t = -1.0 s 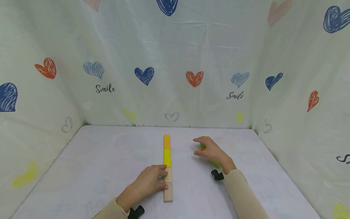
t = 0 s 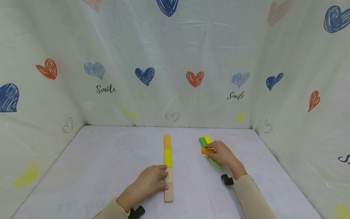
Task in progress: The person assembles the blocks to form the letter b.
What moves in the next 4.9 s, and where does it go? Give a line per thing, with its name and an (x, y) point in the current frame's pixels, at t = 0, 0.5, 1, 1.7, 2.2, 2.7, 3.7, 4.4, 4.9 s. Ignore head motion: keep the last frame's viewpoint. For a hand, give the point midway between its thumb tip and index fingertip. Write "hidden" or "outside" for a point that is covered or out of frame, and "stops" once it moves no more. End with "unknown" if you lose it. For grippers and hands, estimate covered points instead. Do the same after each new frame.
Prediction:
orange block: (208, 151) (208, 151) (203, 152) (193, 154) (185, 158) (181, 160) (178, 162) stops
right hand: (205, 153) (205, 153) (201, 153) (190, 156) (181, 159) (176, 162) (173, 164) stops

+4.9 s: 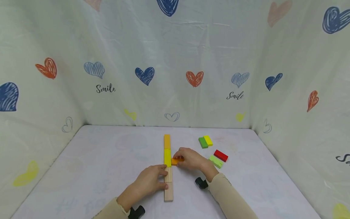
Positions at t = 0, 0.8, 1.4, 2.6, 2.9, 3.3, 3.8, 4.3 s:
right hand: (173, 164) (174, 162) (185, 160) (209, 160) (210, 160) (211, 160) (212, 162) (208, 163)

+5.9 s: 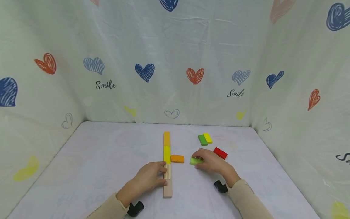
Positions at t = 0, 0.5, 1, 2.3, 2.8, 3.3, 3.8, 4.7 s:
right hand: (193, 164) (188, 163) (187, 163) (186, 163) (186, 164) (190, 159) (198, 153) (215, 152)

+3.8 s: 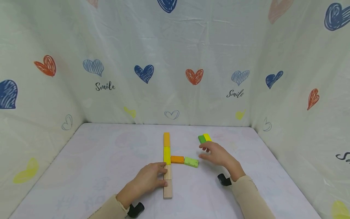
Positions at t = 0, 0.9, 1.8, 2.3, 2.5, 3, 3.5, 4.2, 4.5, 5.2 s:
red block: (220, 153) (219, 151) (220, 154) (220, 154) (220, 154) (220, 154) (216, 156) (214, 157) (213, 157) (212, 159)
right hand: (198, 154) (216, 153) (226, 154) (224, 155) (223, 156) (222, 156) (218, 159) (213, 160) (211, 161) (209, 162)

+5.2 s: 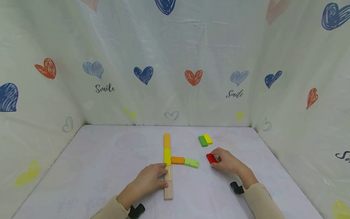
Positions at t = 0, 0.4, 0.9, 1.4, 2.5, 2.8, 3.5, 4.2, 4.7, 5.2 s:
red block: (212, 159) (210, 162) (206, 164) (204, 167) (204, 170) stops
right hand: (209, 162) (207, 165) (203, 168) (201, 170) (199, 173) (199, 173) (198, 173) (203, 166) (203, 160) (200, 148)

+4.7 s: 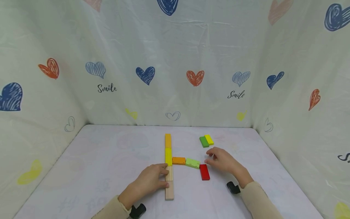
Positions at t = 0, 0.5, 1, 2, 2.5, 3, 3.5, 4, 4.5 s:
dark green block: (204, 142) (204, 142) (204, 142) (203, 144) (202, 146) (201, 146) (202, 150) stops
right hand: (204, 160) (201, 148) (200, 144) (200, 148) (199, 149) (200, 149) (201, 153) (199, 152) (197, 153)

